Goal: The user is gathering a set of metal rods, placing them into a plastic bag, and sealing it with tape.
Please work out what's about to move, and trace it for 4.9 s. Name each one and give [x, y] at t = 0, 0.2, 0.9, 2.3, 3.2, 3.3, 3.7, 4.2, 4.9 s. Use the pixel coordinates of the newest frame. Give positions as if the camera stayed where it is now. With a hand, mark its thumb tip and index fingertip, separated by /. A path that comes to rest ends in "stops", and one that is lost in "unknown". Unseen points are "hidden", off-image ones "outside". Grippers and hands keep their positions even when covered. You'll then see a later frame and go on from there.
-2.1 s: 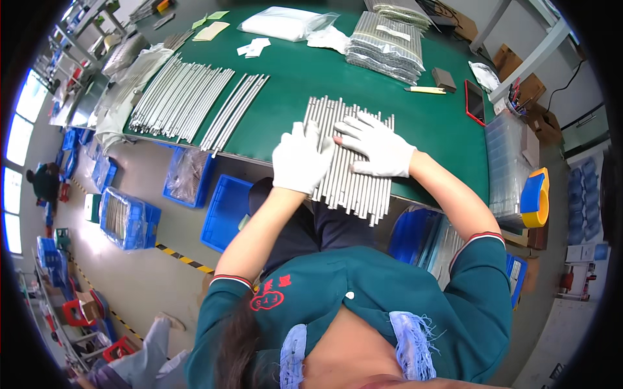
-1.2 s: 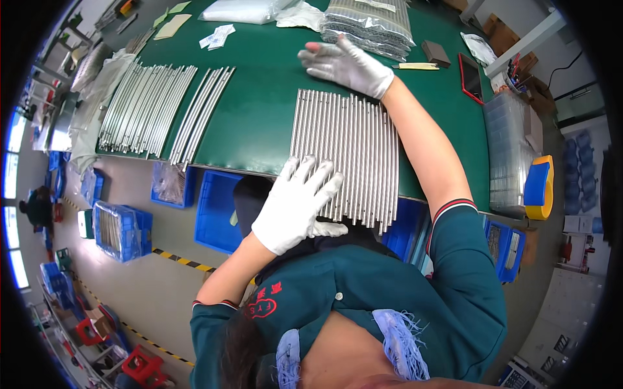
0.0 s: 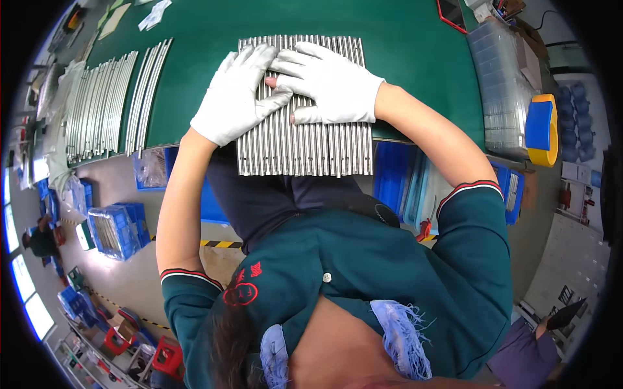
bundle of metal rods: [304, 109] [318, 108] [309, 110] [288, 107] [284, 11] [284, 9] [293, 21] [309, 72] [264, 87]
left hand: [288, 93]/[273, 48] [313, 92]/[304, 53] [296, 97]/[288, 52] [239, 123]/[260, 99] outside [317, 3]/outside [332, 33]/outside [336, 49]/[309, 9] [246, 67]/[223, 41]
right hand: [291, 118]/[273, 74] [321, 116]/[301, 74] [308, 116]/[286, 74] [355, 132]/[332, 94] [296, 44]/[278, 18] [273, 74]/[273, 39] [272, 91]/[268, 54] [297, 83]/[289, 90] [272, 104]/[255, 67]

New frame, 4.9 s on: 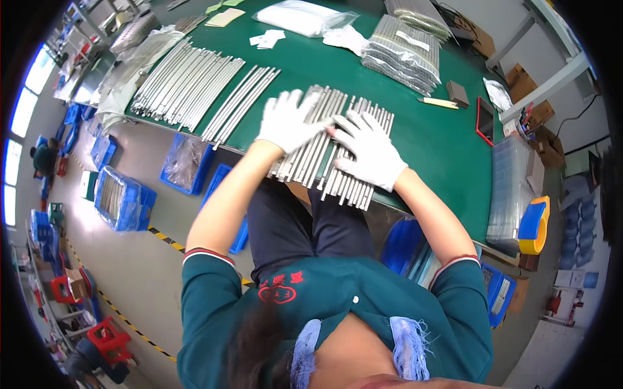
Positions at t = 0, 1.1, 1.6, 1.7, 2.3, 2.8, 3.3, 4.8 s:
bundle of metal rods: [333, 146] [366, 150] [364, 148] [364, 147] [365, 152] [368, 155] [378, 159] [428, 184]
left hand: [324, 124]/[313, 94] [338, 179]/[330, 147] [330, 212]/[336, 165] [337, 218]/[342, 171] [384, 237]/[399, 195] [340, 135]/[341, 104] [374, 159]/[381, 128] [399, 178]/[408, 164]
right hand: [336, 162]/[333, 128] [392, 139]/[380, 114] [351, 57]/[322, 70] [369, 54]/[337, 64] [411, 82]/[378, 87] [339, 164]/[336, 125] [377, 178]/[370, 142] [448, 182]/[458, 156]

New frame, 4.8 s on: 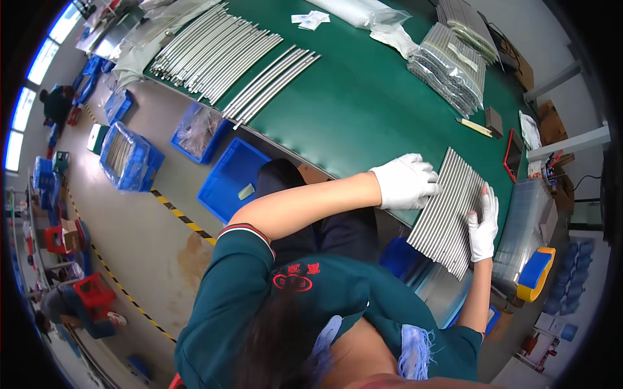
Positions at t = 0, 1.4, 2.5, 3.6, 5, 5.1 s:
bundle of metal rods: [270, 84] [292, 98] [368, 153] [368, 149] [375, 164] [377, 165]
left hand: [421, 197]/[434, 184] [274, 78]/[253, 59] [349, 190]/[342, 146] [383, 253]/[407, 220] [377, 141]/[388, 109] [381, 143]/[391, 111]
right hand: [466, 210]/[482, 187] [344, 149]/[341, 109] [373, 147]/[370, 113] [435, 77]/[402, 76] [377, 164]/[378, 124] [381, 167]/[381, 127]

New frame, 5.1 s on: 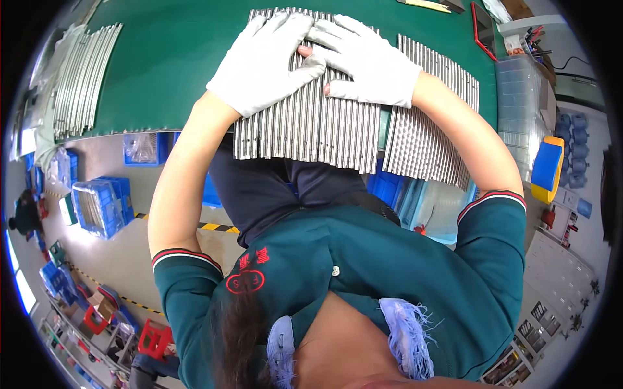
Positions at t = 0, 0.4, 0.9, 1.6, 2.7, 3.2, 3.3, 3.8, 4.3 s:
bundle of metal rods: [311, 92] [290, 92] [305, 94] [274, 87] outside [273, 25] [276, 17] [281, 80] [244, 83]
left hand: [310, 61]/[306, 19] [259, 63]/[255, 22] [305, 65]/[299, 23] [197, 123]/[205, 78] outside [329, 31]/outside [321, 14]/outside [313, 54]/[311, 11] [233, 50]/[208, 19]
right hand: [322, 88]/[302, 42] [272, 85]/[254, 42] [317, 85]/[295, 45] [385, 145]/[342, 83] [245, 42]/[239, 14] [263, 96]/[257, 59] [260, 82]/[259, 60] [275, 107]/[283, 118] [256, 113]/[231, 71]

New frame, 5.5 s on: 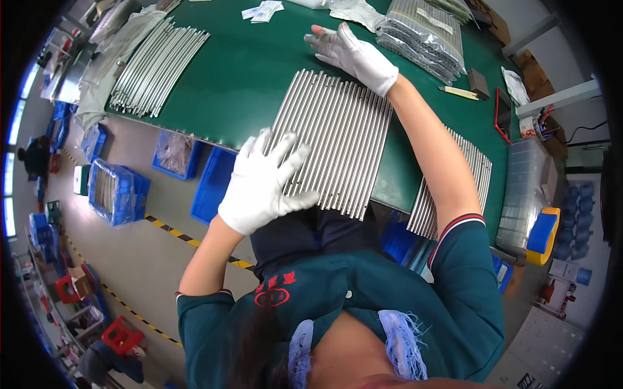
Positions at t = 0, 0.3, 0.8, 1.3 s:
left hand: [313, 190]/[303, 143] [309, 215]/[306, 154] [339, 220]/[345, 163] [348, 199]/[360, 149]
right hand: [337, 28]/[310, 33] [323, 25]/[289, 42] [377, 35]/[342, 44] [335, 91]/[328, 68]

